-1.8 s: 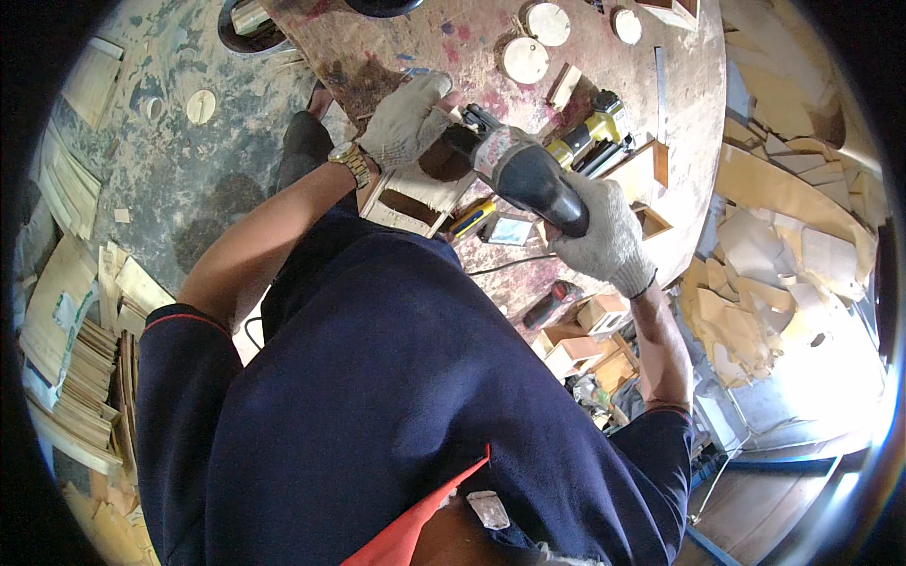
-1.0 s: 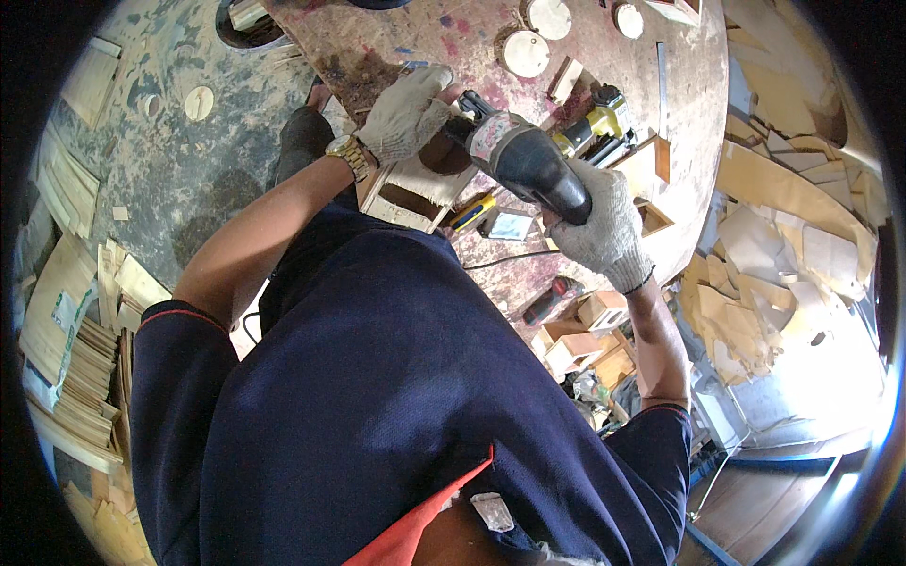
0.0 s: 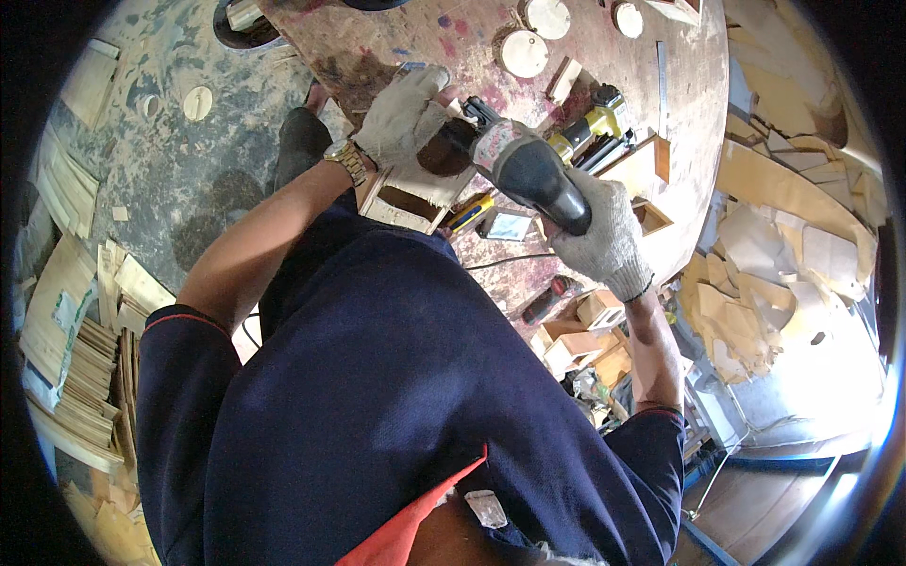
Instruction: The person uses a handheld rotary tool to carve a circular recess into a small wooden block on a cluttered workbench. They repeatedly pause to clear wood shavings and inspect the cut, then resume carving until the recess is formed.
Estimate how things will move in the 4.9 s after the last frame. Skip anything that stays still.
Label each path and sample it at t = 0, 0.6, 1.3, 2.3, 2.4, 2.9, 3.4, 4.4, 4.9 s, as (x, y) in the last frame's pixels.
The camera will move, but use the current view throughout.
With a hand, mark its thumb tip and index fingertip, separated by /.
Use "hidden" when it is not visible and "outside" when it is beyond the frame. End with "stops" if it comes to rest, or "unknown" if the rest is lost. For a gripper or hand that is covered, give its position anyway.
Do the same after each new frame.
blue and black jigsaw: (521, 166) (516, 157) (524, 328) (504, 264) (500, 265) (501, 263) (494, 264) (516, 285) (516, 285)
wooden box with round hole and slot: (420, 183) (421, 182) (452, 135) (452, 135) (452, 135) (452, 135) (452, 135) (443, 105) (451, 115)
black plastic port cup: outside outside outside (509, 109) (518, 127) (517, 125) (508, 123) (436, 45) (478, 56)
left hand: (452, 101)/(443, 79) (450, 98)/(440, 80) (432, 63)/(424, 38) (452, 109)/(518, 57) (458, 126)/(525, 76) (463, 122)/(526, 71) (453, 122)/(515, 65) (425, 59)/outside (449, 80)/(458, 2)
right hand: (553, 215)/(552, 186) (544, 211)/(547, 186) (521, 348)/(531, 335) (497, 293)/(499, 282) (497, 294)/(498, 280) (497, 293)/(500, 277) (490, 293)/(492, 274) (445, 132)/(450, 123) (445, 149)/(467, 128)

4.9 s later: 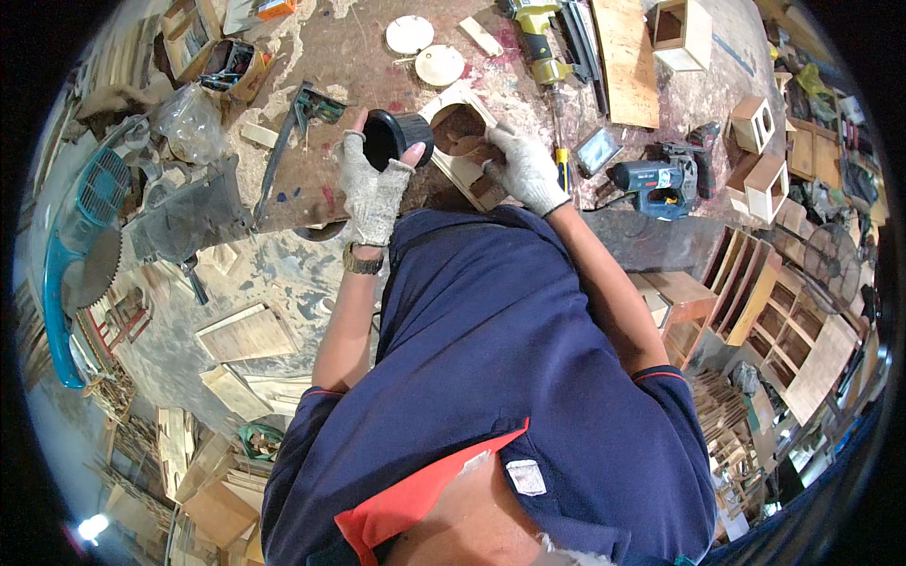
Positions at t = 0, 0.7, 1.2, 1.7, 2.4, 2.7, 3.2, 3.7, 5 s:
blue and black jigsaw: (657, 183) (657, 183) (657, 183) (657, 183) (657, 183) (657, 183) (657, 183) (658, 175) (504, 167)
black plastic port cup: (396, 140) (452, 126) (449, 130) (445, 130) (449, 132) (447, 129) (363, 169) (375, 168) (371, 171)
left hand: (422, 148)/(365, 115) (472, 145)/(431, 89) (471, 153)/(433, 94) (465, 153)/(434, 97) (464, 160)/(443, 92) (470, 157)/(446, 90) (396, 175)/(330, 143) (402, 166)/(348, 152) (456, 177)/(437, 152)
right hand: (491, 164)/(482, 139) (480, 159)/(491, 154) (486, 134)/(482, 138) (498, 125)/(484, 138) (497, 118)/(485, 138) (498, 122)/(485, 136) (680, 191)/(680, 192) (690, 195)/(674, 184) (593, 193)/(575, 164)

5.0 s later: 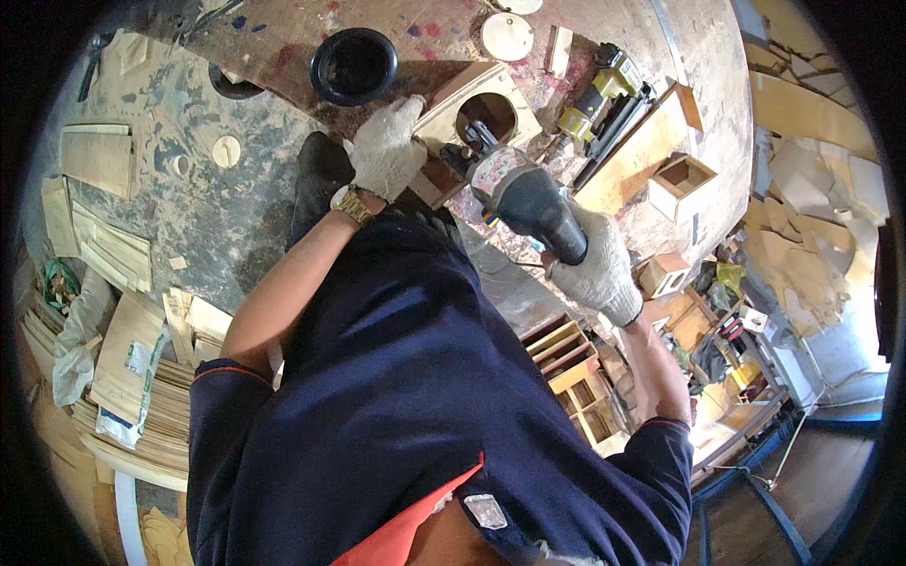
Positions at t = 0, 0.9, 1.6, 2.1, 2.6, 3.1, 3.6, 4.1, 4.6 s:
blue and black jigsaw: (521, 195) (505, 187) (500, 185) (499, 175) (497, 171) (498, 173) (495, 164) (596, 285) (553, 272)
wooden box with round hole and slot: (467, 127) (470, 126) (471, 130) (470, 123) (469, 123) (472, 121) (475, 116) (448, 123) (448, 123)
black plastic port cup: (354, 67) (354, 67) (354, 67) (354, 67) (354, 67) (354, 67) (354, 67) (354, 67) (430, 57)
left hand: (415, 136)/(420, 99) (428, 133)/(425, 102) (416, 139)/(420, 108) (418, 134)/(418, 103) (427, 132)/(414, 107) (427, 129)/(419, 103) (420, 132)/(415, 107) (377, 102)/(363, 52) (432, 88)/(437, 7)
right hand: (545, 259)/(544, 221) (548, 267)/(546, 218) (536, 269)/(530, 236) (525, 264)/(523, 234) (511, 265)/(516, 229) (498, 268)/(506, 234) (484, 253)/(494, 219) (578, 314)/(588, 292) (550, 302)/(555, 289)

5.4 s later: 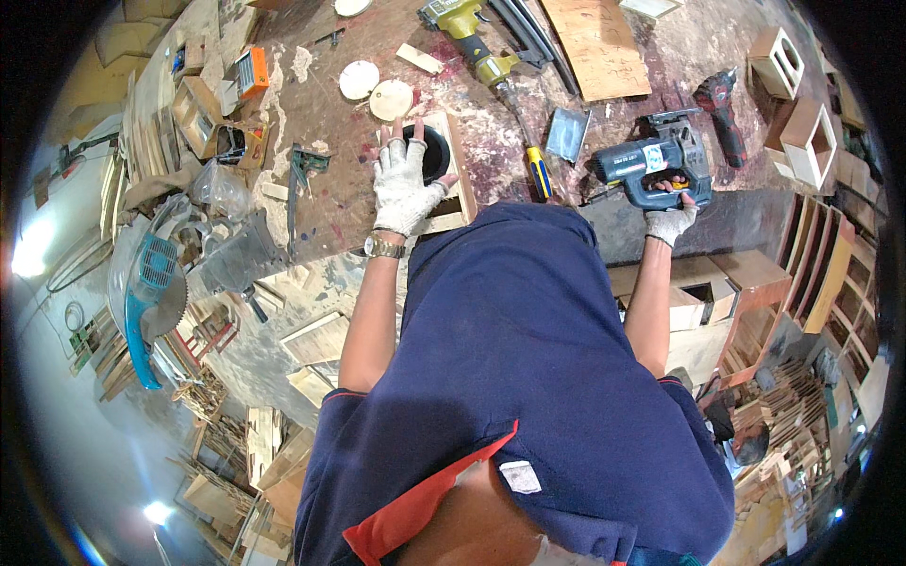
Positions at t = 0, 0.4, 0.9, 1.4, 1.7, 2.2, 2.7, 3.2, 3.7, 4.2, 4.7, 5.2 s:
blue and black jigsaw: (655, 166) (658, 165) (656, 169) (666, 143) stops
black plastic port cup: (423, 153) (427, 149) (421, 154) (426, 152) (427, 150) (422, 151) (416, 151) (336, 180) (341, 197) stops
small shiny rectangular module: (566, 134) (566, 134) (566, 134) (566, 134) (566, 134) (566, 134) (566, 134) (570, 130) (564, 118) (470, 172) (415, 212) (417, 209)
left hand: (452, 178)/(416, 119) (456, 158)/(437, 116) (415, 173)/(394, 172) (407, 158)/(386, 153) (406, 154)/(385, 150) (402, 156)/(386, 153) (399, 147)/(380, 147) (326, 195)/(319, 199) (444, 193)/(434, 180) (422, 156)/(416, 154) (359, 193)/(364, 191) (371, 193)/(374, 193)
right hand: (686, 196)/(682, 178) (696, 196)/(679, 173) (683, 205)/(668, 196) (686, 165)/(684, 166) (575, 141)/(588, 123) (452, 160)/(464, 160) (435, 149)/(452, 154) (563, 117)/(601, 118) (565, 111)/(589, 96) (478, 166)/(478, 127) (442, 215)/(418, 195) (446, 209)/(423, 191)

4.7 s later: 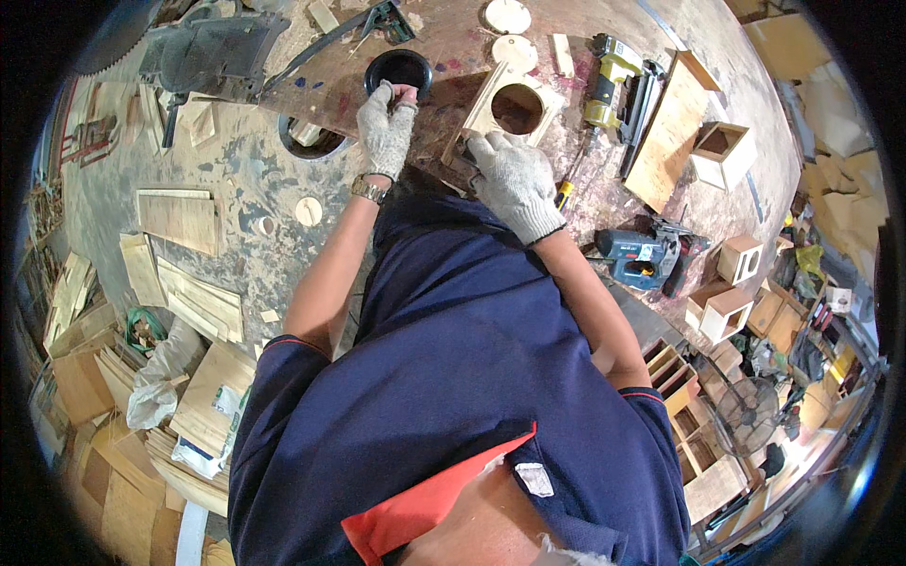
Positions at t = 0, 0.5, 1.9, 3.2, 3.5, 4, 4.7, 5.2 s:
wooden box with round hole and slot: (501, 126) (501, 126) (501, 126) (503, 126) (512, 125) (500, 123) (741, 244) (749, 267)
small shiny rectangular module: (467, 153) (476, 152) (481, 163) (474, 165) (505, 161) (585, 179) (595, 188) (595, 188)
left hand: (413, 90)/(412, 93) (419, 100)/(416, 102) (456, 152)/(441, 147) (443, 154)/(450, 127) (475, 157)/(480, 117) (478, 141)/(486, 114) (635, 192)/(673, 161) (557, 191)/(561, 142)
right hand: (478, 173)/(475, 141) (488, 172)/(484, 142) (510, 175)/(520, 188) (509, 178)/(514, 173) (545, 178)/(540, 169) (584, 200)/(595, 201) (730, 251)/(721, 246) (755, 217)/(768, 234)

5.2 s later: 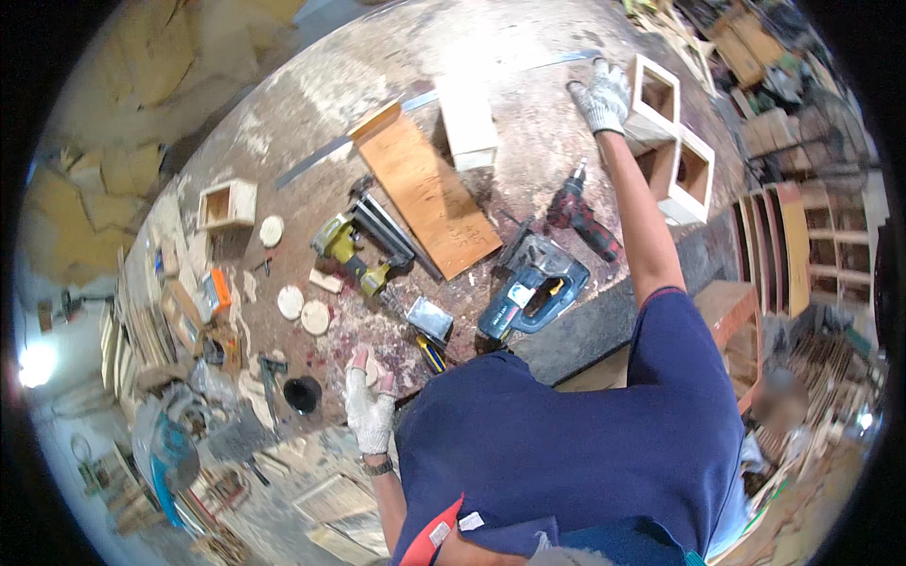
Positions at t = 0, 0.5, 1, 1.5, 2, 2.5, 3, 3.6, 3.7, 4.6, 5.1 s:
wooden box with pencil markings: (466, 125) (467, 124) (362, 308) (313, 412) (344, 472) (359, 501) (373, 503) (388, 510) (369, 500) (395, 341) (348, 356)
round wooden disc: (316, 317) (316, 317) (316, 317) (316, 317) (310, 317) (268, 237) (251, 364) hidden hidden hidden hidden
round wooden disc: (290, 301) (290, 301) (290, 301) (290, 301) (290, 301) (264, 235) (247, 363) hidden hidden hidden hidden
round wooden disc: (270, 231) (270, 231) (270, 231) (270, 231) (270, 231) (261, 231) (244, 359) hidden hidden hidden hidden
round wooden disc: (371, 368) (371, 368) (371, 368) (371, 368) (317, 310) (276, 239) (261, 358) hidden hidden hidden hidden
left hand: (391, 376)/(361, 351) (380, 384)/(351, 365) (368, 340)/(352, 322) (276, 439)/(289, 414) (336, 498)/(331, 482) (347, 524)/(348, 512) (365, 537)/(361, 519) (386, 540)/(380, 525) (364, 530)/(358, 514) (380, 370)/(381, 370) (365, 393)/(357, 387)
right hand: (567, 82)/(597, 63) (460, 129)/(494, 88) (389, 354)/(371, 310) (391, 371)/(363, 340) (328, 320)/(308, 286) (278, 242)/(270, 215) (275, 362)/(253, 345) (341, 448)/(316, 439) (334, 436)/(309, 425) (411, 378)/(427, 346) (379, 389)/(378, 351)

